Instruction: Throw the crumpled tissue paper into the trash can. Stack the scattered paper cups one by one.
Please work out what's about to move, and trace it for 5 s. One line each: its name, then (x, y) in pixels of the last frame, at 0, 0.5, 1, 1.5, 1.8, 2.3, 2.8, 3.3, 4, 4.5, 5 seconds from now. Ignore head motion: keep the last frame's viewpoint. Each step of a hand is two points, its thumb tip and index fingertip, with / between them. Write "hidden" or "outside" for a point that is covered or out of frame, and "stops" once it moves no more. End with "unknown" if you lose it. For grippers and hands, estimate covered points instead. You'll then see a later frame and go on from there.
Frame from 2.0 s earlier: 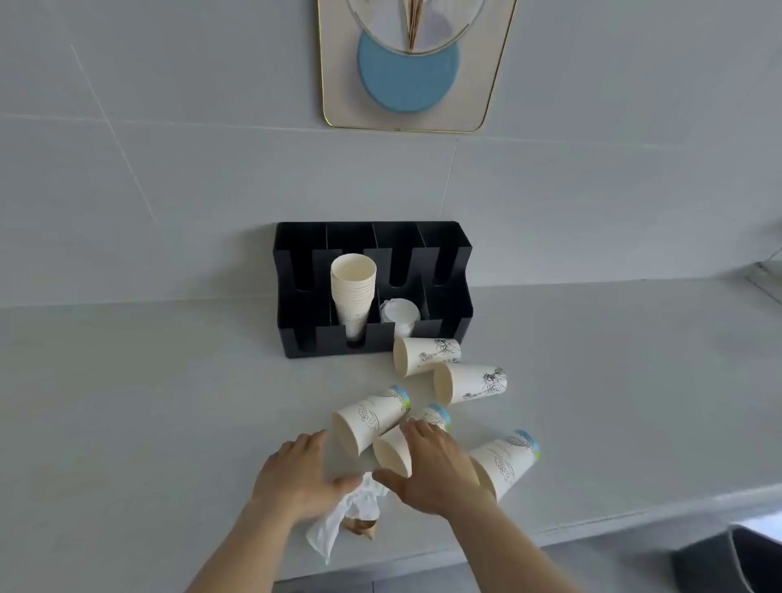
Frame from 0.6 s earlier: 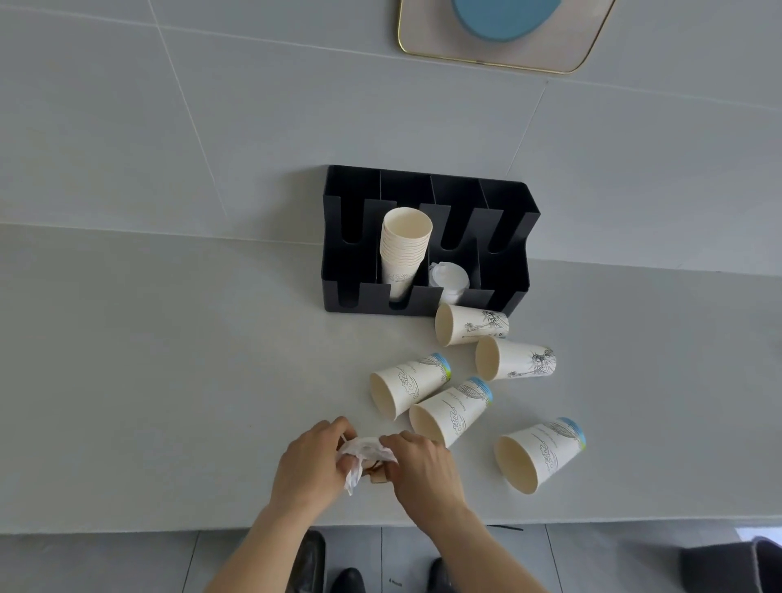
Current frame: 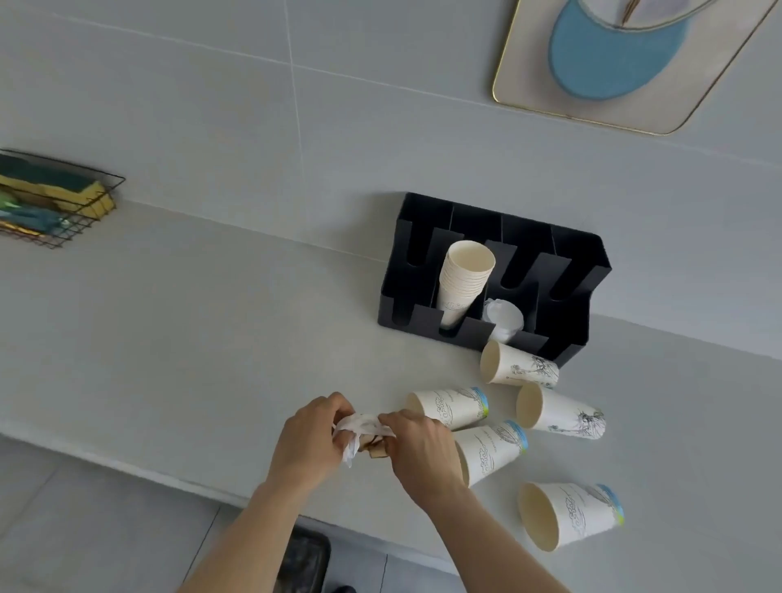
crumpled white and brown tissue paper: (363, 432) (261, 491) outside outside outside (266, 579) (266, 579) (266, 579) hidden hidden hidden
white paper cup with blue base: (447, 407) (447, 407) (447, 407) (447, 407) (447, 407) (447, 407) (447, 407) (447, 407) (447, 407) (447, 407) (435, 398)
left hand: (353, 427)/(350, 416) (237, 497)/(235, 485) outside outside outside outside/(221, 592) outside/(184, 590) (164, 540)/(147, 511) (413, 390)/(405, 347) (456, 449)/(449, 374) (432, 430)/(426, 380)
right hand: (395, 435)/(380, 420) (289, 473)/(266, 464) (243, 577)/(230, 580) outside/(248, 588) outside/(254, 581) (260, 589)/(259, 551) (228, 591)/(227, 551) (208, 538)/(205, 505) (459, 414)/(465, 384) (514, 487)/(495, 432) (477, 524)/(466, 450)

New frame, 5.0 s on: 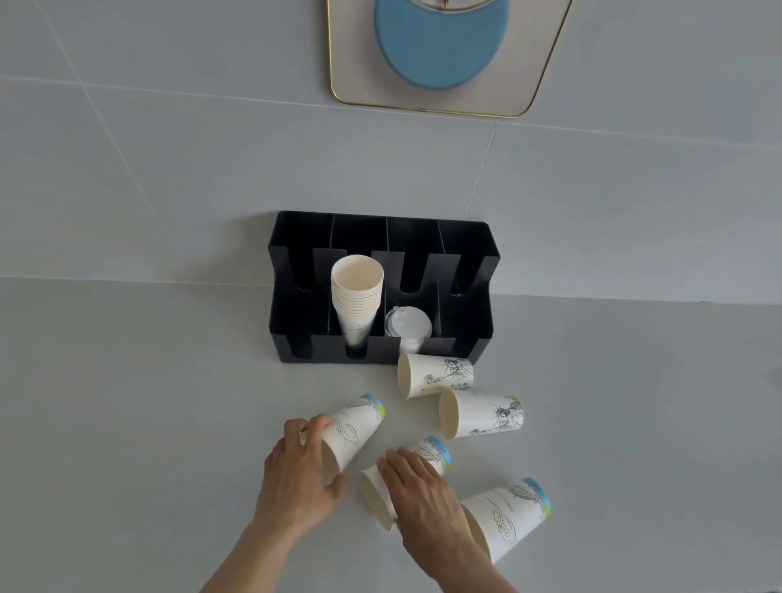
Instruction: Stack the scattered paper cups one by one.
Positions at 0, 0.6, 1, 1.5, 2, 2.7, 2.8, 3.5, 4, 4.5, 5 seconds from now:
white paper cup with blue base: (349, 433) (347, 434) (357, 458) (353, 467) (377, 471) (387, 466) (387, 466) hidden hidden hidden hidden
white paper cup with blue base: (401, 479) (411, 394) (372, 407) (362, 437) (384, 439) (397, 433) (397, 434) hidden hidden hidden hidden
white paper cup with dark drawing: (480, 413) (480, 413) (480, 413) (480, 413) (469, 409) (439, 383) (439, 368) (386, 431) (384, 430) (386, 433) (391, 445)
white paper cup with blue base: (506, 517) (506, 517) (506, 517) (506, 517) (506, 517) (506, 517) (506, 517) (506, 517) (506, 517) (495, 506) (488, 395)
left hand: (344, 478)/(330, 423) (359, 457)/(339, 388) (389, 477)/(355, 392) (388, 479)/(349, 396) (403, 474)/(371, 400) (419, 469)/(391, 402) (420, 469)/(392, 402) (417, 472)/(382, 396) (413, 471)/(384, 402) (420, 479)/(390, 408) (425, 489)/(399, 419)
right hand: (409, 567)/(387, 487) (394, 424)/(428, 382) (364, 438)/(388, 388) (355, 459)/(384, 400) (452, 416)/(462, 381) (444, 405)/(466, 366) (445, 382)/(470, 346) (408, 449)/(417, 399) (487, 485)/(472, 430) (489, 526)/(474, 462) (446, 423)/(465, 365)

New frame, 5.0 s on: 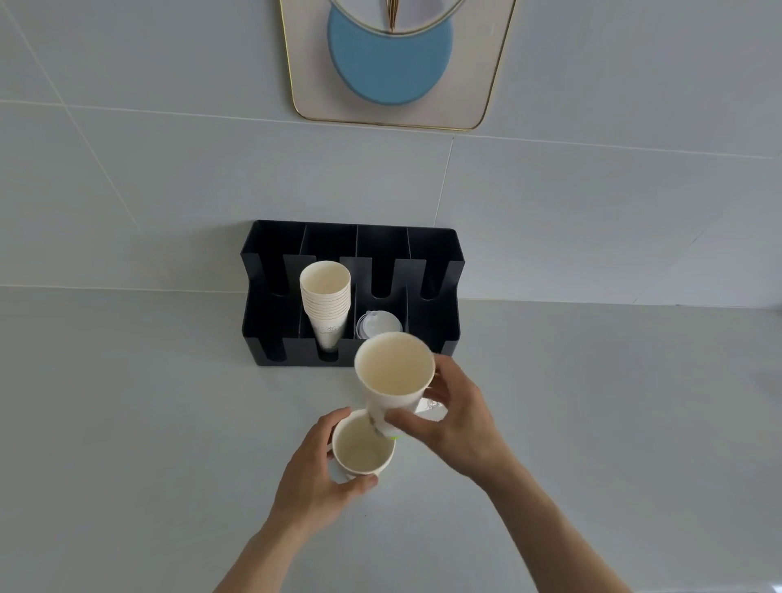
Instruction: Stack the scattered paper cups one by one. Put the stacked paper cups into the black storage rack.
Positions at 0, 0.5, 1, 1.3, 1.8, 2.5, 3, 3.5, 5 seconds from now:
white paper cup with blue base: (395, 380) (359, 440) (358, 425) (360, 419) (363, 421) (347, 460) hidden hidden hidden
white paper cup with dark drawing: (430, 410) (430, 410) (430, 410) (395, 378) (410, 364) (350, 405) (348, 438) (361, 437) (332, 122)
left hand: (377, 483)/(354, 415) (380, 484)/(340, 402) (381, 474)/(348, 404) (380, 474)/(347, 406) (384, 474)/(349, 405) (381, 475)/(347, 409) (341, 434)/(332, 409) (330, 442)/(335, 436) (303, 165)/(313, 175)
right hand: (388, 416)/(412, 362) (366, 465)/(383, 399) (397, 409)/(407, 381) (405, 409)/(402, 359) (404, 402)/(422, 368) (368, 441)/(382, 394) (394, 426)/(387, 408) (394, 430)/(391, 422) (375, 164)/(374, 175)

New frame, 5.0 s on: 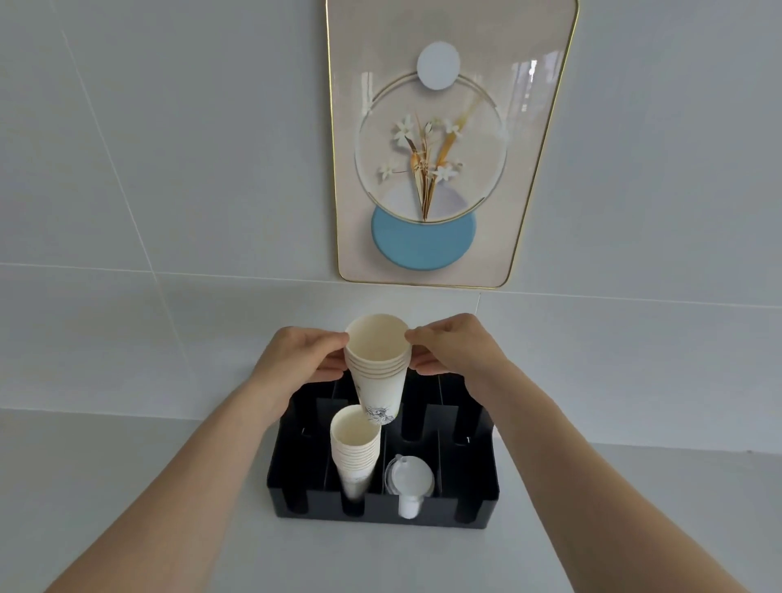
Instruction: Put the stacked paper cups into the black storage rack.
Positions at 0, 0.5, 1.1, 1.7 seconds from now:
white paper cup with dark drawing: (379, 361) (353, 382) (354, 409) (354, 416)
left hand: (344, 339)/(352, 345) (326, 364)/(333, 368) (330, 402)/(337, 401) (330, 410)/(336, 409)
right hand: (409, 335)/(408, 344) (382, 366)/(381, 372) (386, 408)/(381, 414) (384, 417)/(379, 420)

